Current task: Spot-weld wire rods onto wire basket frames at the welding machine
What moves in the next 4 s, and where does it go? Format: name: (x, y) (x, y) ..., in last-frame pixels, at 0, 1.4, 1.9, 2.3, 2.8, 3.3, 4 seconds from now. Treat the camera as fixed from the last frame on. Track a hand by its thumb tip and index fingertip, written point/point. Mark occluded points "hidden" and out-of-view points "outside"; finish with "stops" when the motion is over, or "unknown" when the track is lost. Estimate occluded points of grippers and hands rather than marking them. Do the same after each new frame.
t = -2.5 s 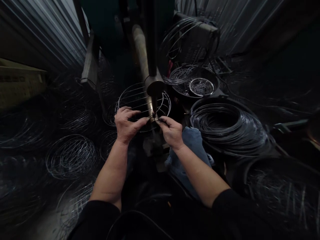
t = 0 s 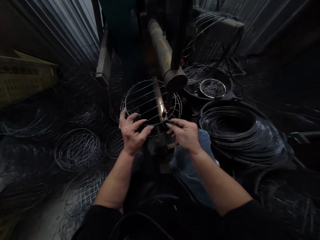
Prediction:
round wire basket frame: (151, 105) (155, 105) (156, 105) (158, 108) (162, 130) (161, 134) (170, 128)
left hand: (151, 125)/(147, 121) (150, 118)/(147, 115) (151, 117)/(147, 115) (151, 120)/(148, 118) (154, 151)/(150, 148) (158, 156)/(155, 153) unknown
right hand: (167, 122)/(165, 121) (169, 120)/(166, 118) (171, 120)/(167, 120) (174, 125)/(173, 120) (199, 144)/(195, 141) (162, 151)/(162, 145) (162, 141)/(163, 138)

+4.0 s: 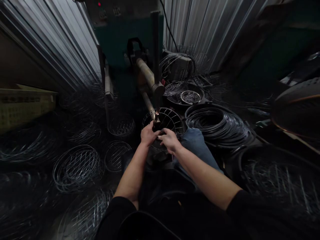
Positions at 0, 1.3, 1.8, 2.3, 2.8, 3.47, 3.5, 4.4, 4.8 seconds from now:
round wire basket frame: (163, 125) (159, 124) (159, 125) (159, 132) (161, 149) (163, 154) stops
right hand: (159, 137)/(159, 134) (175, 124)/(174, 123) (175, 124)/(174, 123) (172, 127)/(169, 125) (172, 145)/(169, 145) (164, 148)/(171, 148) stops

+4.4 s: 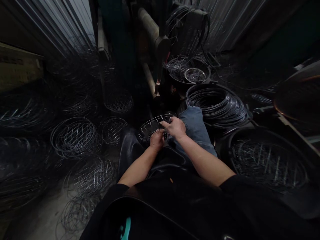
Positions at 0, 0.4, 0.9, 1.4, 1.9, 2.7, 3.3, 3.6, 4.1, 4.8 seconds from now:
round wire basket frame: (158, 129) (157, 129) (158, 128) (159, 127) (161, 129) (161, 126) (157, 126) (158, 112) (158, 98) (159, 96)
left hand: (161, 135)/(165, 131) (161, 134)/(165, 132) (161, 134)/(165, 132) (161, 133)/(162, 131) (162, 134)/(164, 132) (163, 133)/(163, 132) (163, 132)/(163, 131) (160, 120)/(158, 119) (156, 105)/(155, 99) (156, 104)/(155, 98)
right hand: (161, 122)/(167, 125) (161, 122)/(167, 124) (160, 121)/(166, 122) (166, 124)/(171, 125) (164, 124)/(170, 126) (173, 127)/(174, 127) (170, 119)/(168, 118) (170, 98)/(168, 99) (168, 90)/(168, 90) (167, 87)/(168, 89)

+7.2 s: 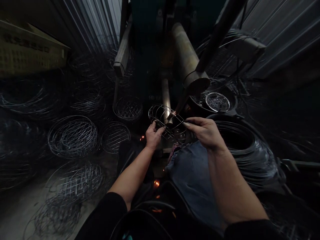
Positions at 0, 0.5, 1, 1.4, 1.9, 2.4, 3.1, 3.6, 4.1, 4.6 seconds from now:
left hand: (164, 127)/(159, 121) (166, 128)/(162, 121) (166, 128)/(162, 121) (165, 127)/(162, 122) (165, 127)/(162, 123) (165, 127)/(163, 125) (165, 128)/(163, 128) (165, 126)/(163, 128) (161, 133)/(158, 126) (166, 133)/(167, 129)
right hand: (182, 124)/(183, 122) (187, 122)/(187, 121) (193, 134)/(193, 131) (185, 126)/(186, 125) (183, 120)/(184, 119) (185, 125)/(185, 124) (188, 132)/(188, 130) (182, 121)/(184, 120) (193, 136)/(192, 132) (192, 147)/(191, 144)

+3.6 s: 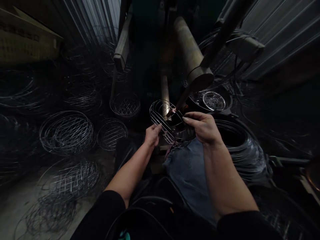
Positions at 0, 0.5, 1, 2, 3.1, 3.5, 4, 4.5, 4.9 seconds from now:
left hand: (164, 123)/(162, 126) (160, 130)/(157, 123) (165, 131)/(166, 126) (164, 129)/(162, 122) (164, 127)/(161, 120) (166, 129)/(163, 122) (163, 126)/(159, 120) stops
right hand: (182, 118)/(183, 117) (192, 133)/(190, 129) (190, 143)/(189, 141) (186, 126)/(186, 125) (186, 126)/(186, 126) (191, 135)/(191, 131) (186, 130)/(186, 128) (188, 128)/(188, 127) (183, 119)/(184, 117)

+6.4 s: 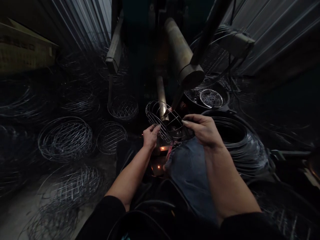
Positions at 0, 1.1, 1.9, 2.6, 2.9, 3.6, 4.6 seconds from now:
right hand: (181, 122)/(182, 120) (186, 130)/(186, 127) (184, 122)/(183, 119) (185, 135)/(185, 132) (184, 134)/(184, 131) (183, 127)/(184, 126) (182, 122)/(183, 121)

